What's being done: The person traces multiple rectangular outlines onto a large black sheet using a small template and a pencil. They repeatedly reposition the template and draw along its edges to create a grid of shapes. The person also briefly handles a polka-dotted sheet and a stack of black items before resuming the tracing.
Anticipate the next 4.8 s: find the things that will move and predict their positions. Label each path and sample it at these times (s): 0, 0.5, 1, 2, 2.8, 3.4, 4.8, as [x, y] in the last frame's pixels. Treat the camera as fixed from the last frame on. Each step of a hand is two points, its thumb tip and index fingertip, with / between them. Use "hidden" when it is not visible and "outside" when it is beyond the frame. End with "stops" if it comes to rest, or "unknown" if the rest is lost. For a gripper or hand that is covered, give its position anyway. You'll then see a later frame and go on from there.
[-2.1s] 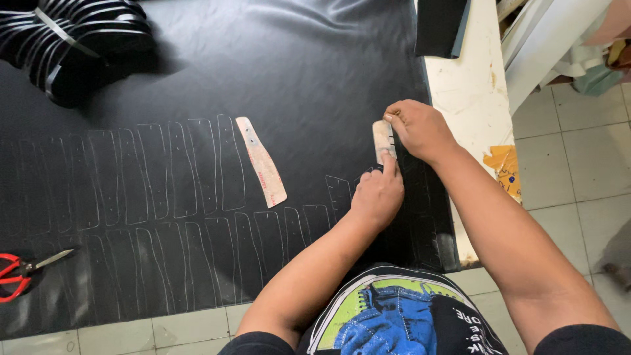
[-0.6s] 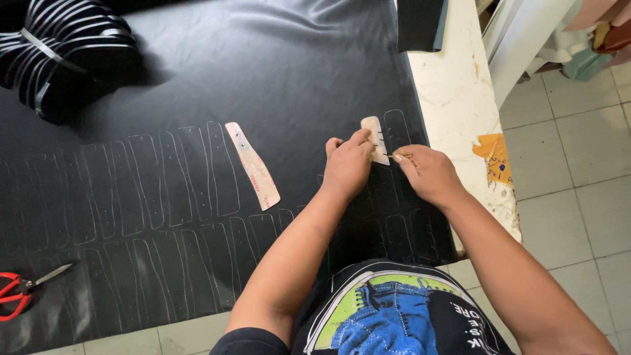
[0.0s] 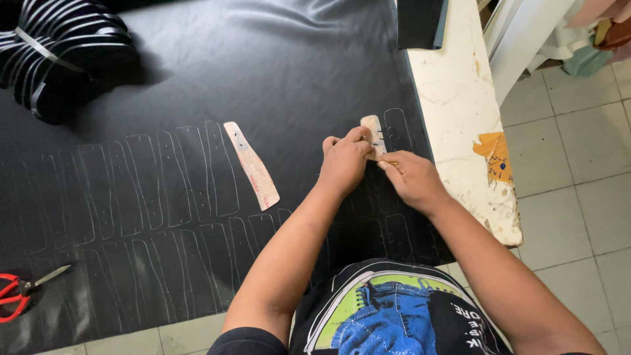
small notched beige template: [374, 138] [374, 139] [373, 138] [348, 143] [347, 143] [347, 143] [351, 140]
thin gold tracing pencil: [389, 162] [398, 142] [405, 139] [374, 155] [373, 157] [373, 158] [348, 148]
left hand: [365, 153]/[371, 154] [363, 151]/[369, 152] [363, 153]/[367, 149] [340, 164]/[337, 142] [340, 165]/[338, 142] [341, 165]/[339, 142] [376, 180]/[364, 168]
right hand: [383, 165]/[381, 158] [392, 142]/[390, 140] [400, 140]/[393, 145] [374, 167]/[360, 146] [370, 170]/[360, 147] [369, 172]/[360, 148] [342, 150]/[342, 151]

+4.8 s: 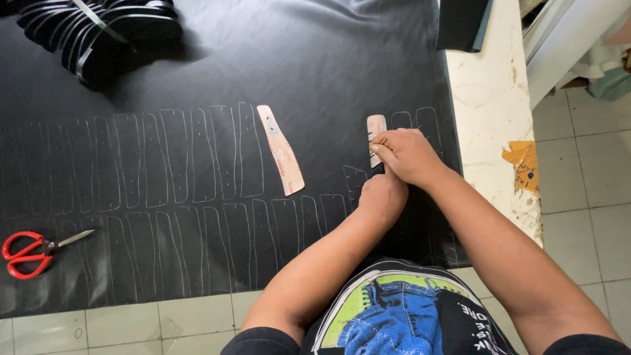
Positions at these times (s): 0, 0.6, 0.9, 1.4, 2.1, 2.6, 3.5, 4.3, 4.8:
small notched beige template: [378, 139] [378, 138] [378, 137] [379, 134] [380, 138] [380, 137] [380, 137] [357, 141] [356, 142]
thin gold tracing pencil: [379, 145] [378, 129] [382, 121] [381, 103] [406, 148] [392, 164] [399, 140] [393, 152] [379, 159]
left hand: [398, 181]/[387, 168] [394, 174]/[390, 154] [390, 167]/[390, 156] [378, 160]/[385, 157] [369, 158]/[380, 152] [371, 158]/[372, 140] [373, 158]/[376, 143] [339, 152]/[338, 134] [348, 162]/[343, 141]
right hand: [373, 146]/[372, 147] [373, 129]/[375, 131] [376, 121]/[378, 122] [375, 104]/[374, 106] [402, 148]/[401, 148] [384, 166]/[383, 163] [393, 139]/[392, 139] [384, 156]/[381, 145] [377, 169]/[368, 147]

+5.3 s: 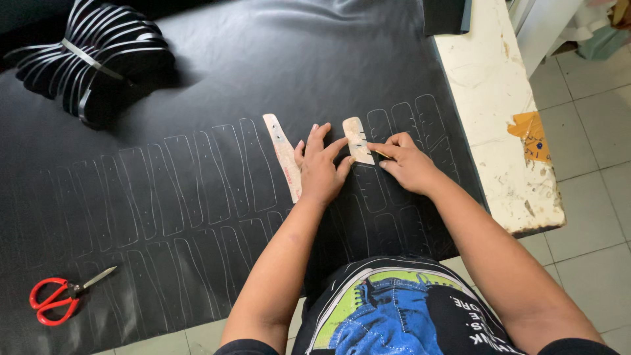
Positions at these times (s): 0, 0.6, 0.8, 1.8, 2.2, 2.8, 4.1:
thin gold tracing pencil: [384, 154] [384, 155] [384, 155] [363, 135] [356, 146] [357, 109] [386, 139]
left hand: [352, 161]/[346, 140] [352, 161]/[347, 141] [352, 160]/[347, 141] [377, 173]/[359, 151] [379, 177]/[370, 165] [373, 173]/[366, 152] [354, 153]/[358, 145]
right hand: [383, 166]/[369, 146] [380, 167]/[371, 147] [380, 166]/[371, 146] [361, 133]/[361, 133] [351, 149]/[352, 149] [350, 112]/[350, 111] [381, 141]/[378, 139]

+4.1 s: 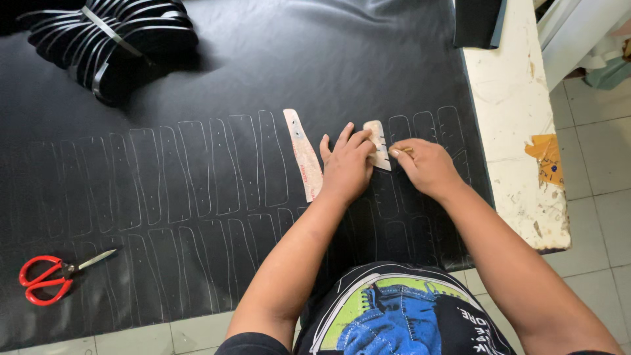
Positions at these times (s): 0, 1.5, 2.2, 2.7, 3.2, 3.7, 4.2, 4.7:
small notched beige template: [377, 145] [377, 145] [376, 147] [331, 173] stops
thin gold tracing pencil: [402, 150] [400, 148] [428, 156] [482, 163] [470, 151] [443, 154] [421, 155] [400, 160]
left hand: [368, 160]/[373, 153] [369, 161]/[369, 158] [369, 172]/[387, 154] [335, 211]/[325, 186] [322, 218]/[306, 191] stops
right hand: [396, 151]/[393, 149] [391, 148]/[389, 147] [422, 153]/[417, 153] [466, 160]/[471, 159] [454, 148]/[459, 150] [428, 154]/[432, 154] [405, 156]/[409, 155] [386, 163]/[389, 160]

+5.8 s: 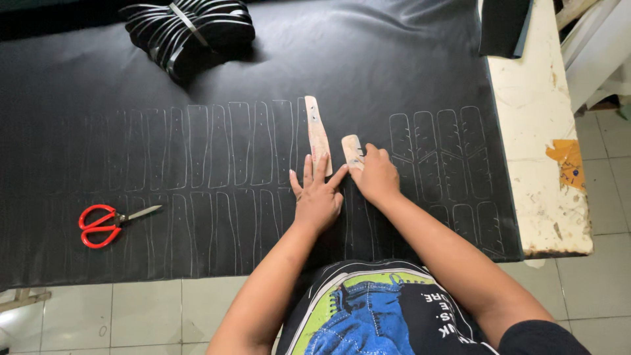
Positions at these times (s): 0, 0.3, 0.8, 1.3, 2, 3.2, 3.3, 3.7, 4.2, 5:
small notched beige template: [354, 155] [360, 146] [380, 157] [379, 158] [379, 158] [380, 157] stops
thin gold tracing pencil: [369, 158] [378, 147] [398, 165] [398, 171] [398, 174] [400, 175] [400, 175] [405, 133] [377, 157] [391, 130]
left hand: [336, 194]/[344, 166] [336, 191]/[344, 165] [366, 179]/[363, 154] [370, 176]/[366, 149] [372, 177]/[367, 151] [372, 176]/[368, 151] [371, 177]/[372, 154] [386, 178]/[375, 157] [388, 190]/[377, 168] [386, 181]/[382, 164]
right hand: [353, 169]/[369, 147] [373, 152]/[371, 147] [395, 174]/[391, 160] [395, 178]/[389, 162] [395, 179]/[390, 163] [395, 179]/[389, 163] [395, 180]/[389, 163] [407, 138]/[402, 137] [370, 158]/[373, 158] [381, 130]/[381, 129]

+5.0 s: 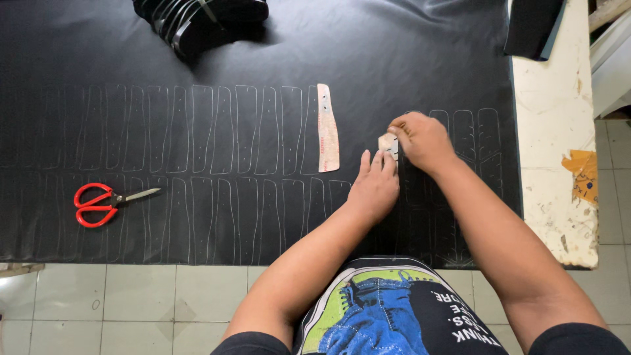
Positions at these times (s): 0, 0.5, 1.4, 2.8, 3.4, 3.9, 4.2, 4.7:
small notched beige template: [388, 151] [389, 151] [389, 153] [388, 152] [390, 155] [389, 154] [370, 152] [365, 154]
thin gold tracing pencil: [403, 128] [409, 133] [412, 148] [389, 163] [411, 145] [419, 147] [403, 175] [385, 165]
left hand: [393, 180]/[390, 162] [389, 179]/[392, 161] [376, 176]/[391, 163] [377, 167]/[382, 162] [380, 169]/[380, 168] [378, 170]/[380, 164] [362, 163]/[361, 142] [355, 170]/[355, 152]
right hand: [392, 127]/[392, 126] [402, 130]/[403, 128] [408, 148]/[408, 146] [386, 166]/[386, 162] [402, 144]/[402, 143] [412, 150]/[404, 152] [397, 163]/[386, 159] [381, 175]/[374, 156]

